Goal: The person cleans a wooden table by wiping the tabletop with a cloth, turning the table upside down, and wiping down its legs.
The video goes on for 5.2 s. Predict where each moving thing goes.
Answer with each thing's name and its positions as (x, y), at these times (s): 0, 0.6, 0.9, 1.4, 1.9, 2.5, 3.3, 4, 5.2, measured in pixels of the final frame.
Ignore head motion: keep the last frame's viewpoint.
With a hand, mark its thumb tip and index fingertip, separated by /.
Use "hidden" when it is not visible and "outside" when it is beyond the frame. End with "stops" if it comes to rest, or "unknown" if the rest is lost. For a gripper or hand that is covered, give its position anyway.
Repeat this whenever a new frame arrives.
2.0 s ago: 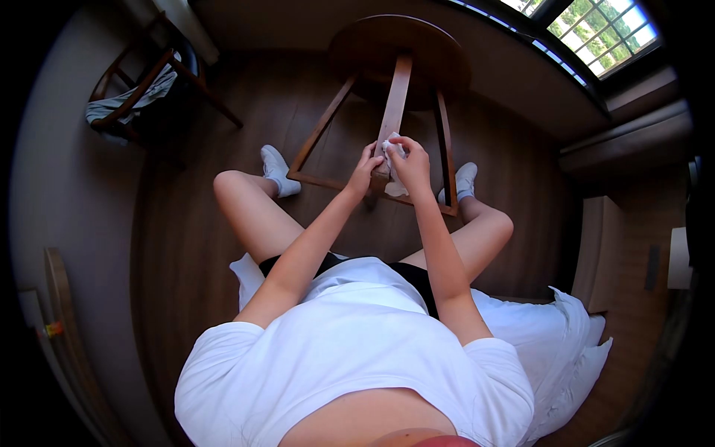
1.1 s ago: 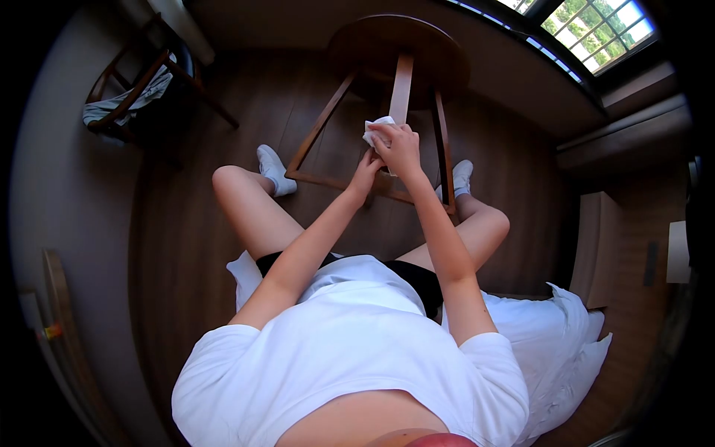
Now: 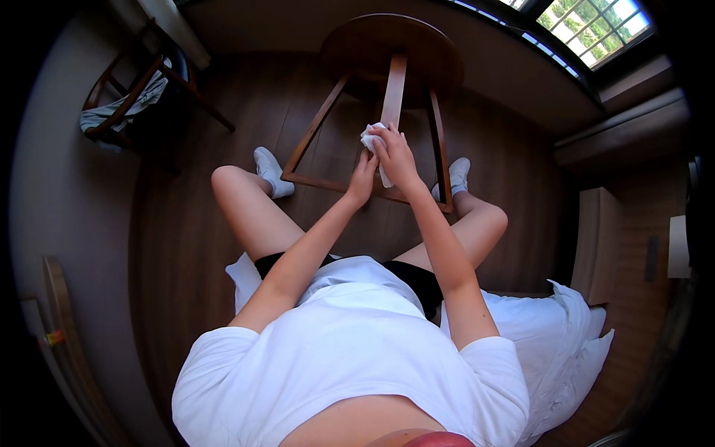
white cleaning cloth: (374, 139) (373, 127) (376, 136) (370, 115) (378, 129) (380, 123) (377, 110) (389, 114) (386, 103)
left hand: (375, 154)/(376, 141) (370, 153)/(372, 141) (377, 153)/(376, 138) (363, 153)/(368, 143) (374, 155)/(376, 142) (374, 155)/(376, 145) (371, 143)/(370, 140) (386, 145)/(386, 144) (381, 144)/(378, 132)
right hand: (375, 141)/(373, 132) (372, 131)/(372, 119) (379, 140)/(376, 128) (371, 116)/(371, 109) (379, 135)/(378, 124) (379, 128)/(381, 117) (376, 111)/(378, 102) (391, 119)/(392, 110) (388, 104)/(391, 97)

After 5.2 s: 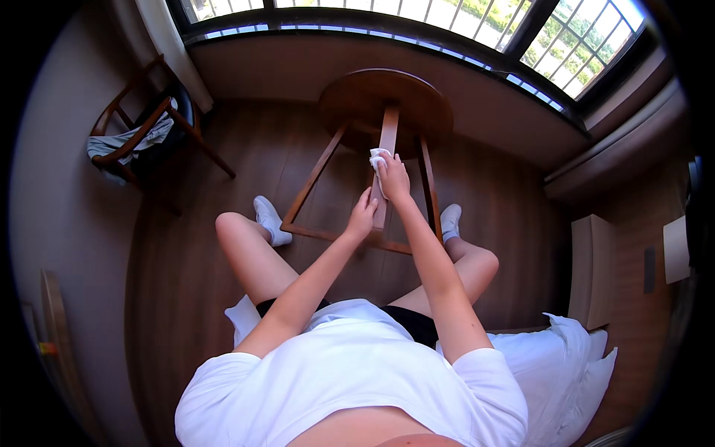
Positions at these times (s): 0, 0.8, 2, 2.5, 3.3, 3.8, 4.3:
white cleaning cloth: (379, 160) (378, 165) (376, 166) (376, 175) (381, 185) (380, 158) (383, 186)
right hand: (380, 161)/(383, 154) (378, 171)/(382, 160) (374, 173)/(380, 161) (378, 183)/(381, 170) (380, 192)/(388, 178) (374, 161)/(384, 149) (372, 193)/(385, 179)

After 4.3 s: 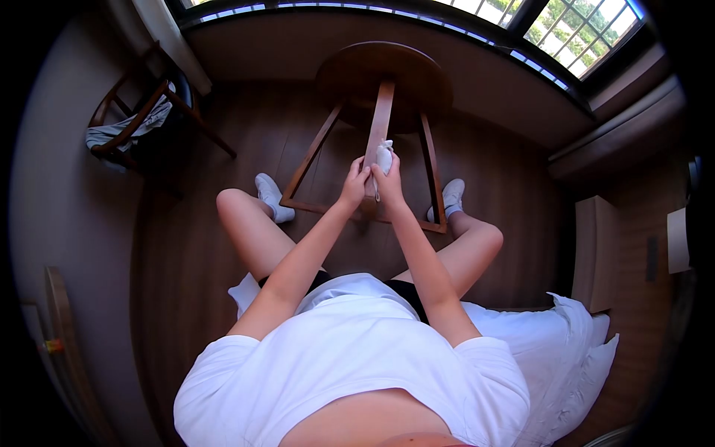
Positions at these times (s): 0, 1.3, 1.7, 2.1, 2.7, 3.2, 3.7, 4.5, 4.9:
white cleaning cloth: (384, 156) (387, 166) (387, 166) (394, 161) (410, 154) (364, 150) (368, 157) (382, 163) (382, 172)
left hand: (368, 166)/(368, 156) (373, 168)/(373, 158) (372, 168)/(372, 159) (376, 169)/(375, 159) (378, 170)/(376, 160) (377, 170)/(371, 158) (377, 174)/(376, 153) (389, 161)/(364, 147) (383, 173)/(373, 164)
right hand: (373, 164)/(386, 150) (379, 173)/(391, 158) (379, 172)/(391, 157) (394, 161)/(403, 150) (434, 147)/(420, 143) (376, 155)/(376, 149) (388, 161)/(381, 152) (381, 184)/(387, 168) (382, 185)/(391, 173)

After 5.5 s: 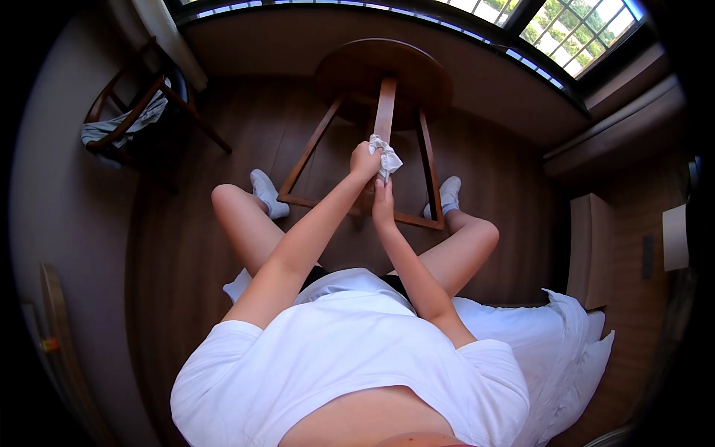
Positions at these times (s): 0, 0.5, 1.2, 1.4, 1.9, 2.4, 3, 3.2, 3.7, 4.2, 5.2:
white cleaning cloth: (384, 156) (380, 163) (386, 153) (388, 146) (392, 133) (384, 160) (393, 133) (392, 139) (382, 173) (386, 167) (386, 155)
left hand: (380, 148)/(375, 148) (373, 160)/(372, 158) (382, 151)/(379, 144) (383, 144)/(380, 137) (387, 129)/(383, 121) (378, 159)/(377, 148) (386, 129)/(383, 120) (385, 136)/(383, 129) (376, 175)/(374, 168) (378, 165)/(375, 159) (381, 153)/(372, 150)
right hand: (381, 179)/(382, 167) (378, 179)/(381, 168) (380, 182)/(389, 170) (380, 181)/(388, 169) (384, 182)/(390, 169) (385, 182)/(386, 173) (386, 182)/(391, 170) (388, 181)/(391, 169) (384, 182)/(391, 170) (392, 182)/(392, 171) (383, 179)/(397, 162)

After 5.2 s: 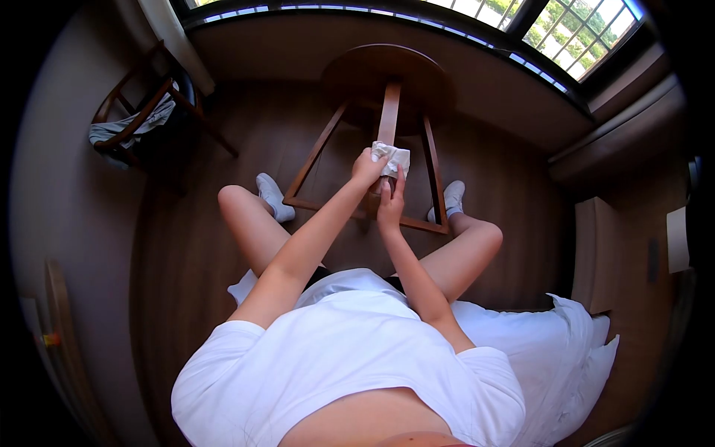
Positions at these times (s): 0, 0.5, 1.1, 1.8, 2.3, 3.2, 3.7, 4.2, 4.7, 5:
white cleaning cloth: (391, 159) (385, 149) (384, 149) (374, 143) (375, 133) (375, 126) (383, 116) (390, 109) (388, 97) (393, 93)
left hand: (386, 157)/(377, 154) (377, 149)/(360, 141) (379, 161)/(364, 151) (380, 162)/(362, 145) (382, 162)/(373, 148) (386, 145)/(369, 139) (393, 126)/(374, 118) (399, 133)/(388, 124) (405, 116)/(387, 113) (410, 112)/(393, 110)
right hand: (388, 182)/(402, 165) (381, 181)/(396, 165) (388, 169)/(401, 157) (378, 139)/(390, 141) (384, 126)/(394, 123) (376, 120)/(391, 117) (387, 113)/(403, 112) (393, 105)/(400, 109) (390, 92)/(395, 99) (394, 88)/(400, 97)

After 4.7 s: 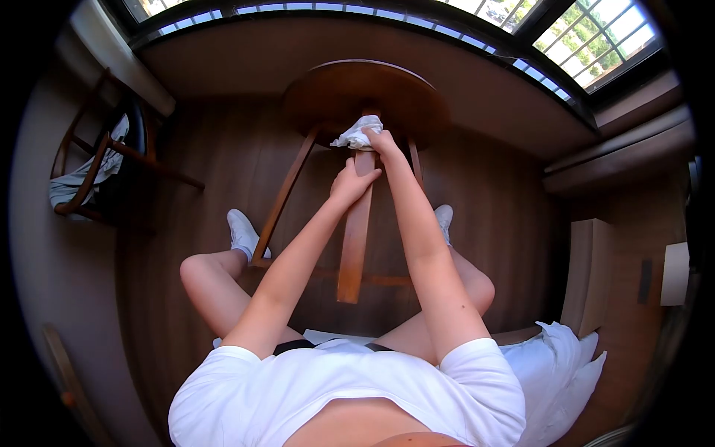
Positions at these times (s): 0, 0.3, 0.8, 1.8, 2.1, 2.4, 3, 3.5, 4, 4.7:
white cleaning cloth: (359, 134) (365, 125) (369, 115) (363, 118) (367, 109) (363, 106) (368, 106) (362, 104) (361, 125) (342, 219)
left hand: (378, 173)/(356, 163) (385, 164)/(364, 156) (386, 165)/(363, 155) (377, 166)/(361, 162) (380, 166)/(363, 162) (380, 165)/(362, 161) (380, 165)/(361, 161) (379, 164)/(361, 160) (374, 163)/(366, 168) (351, 237)/(351, 232)
right hand: (361, 129)/(367, 134) (366, 121)/(375, 128) (370, 110)/(381, 121) (364, 114)/(372, 123) (369, 105)/(376, 115) (365, 100)/(377, 109) (371, 97)/(375, 106) (364, 97)/(379, 103) (361, 120)/(375, 129) (345, 219)/(346, 214)

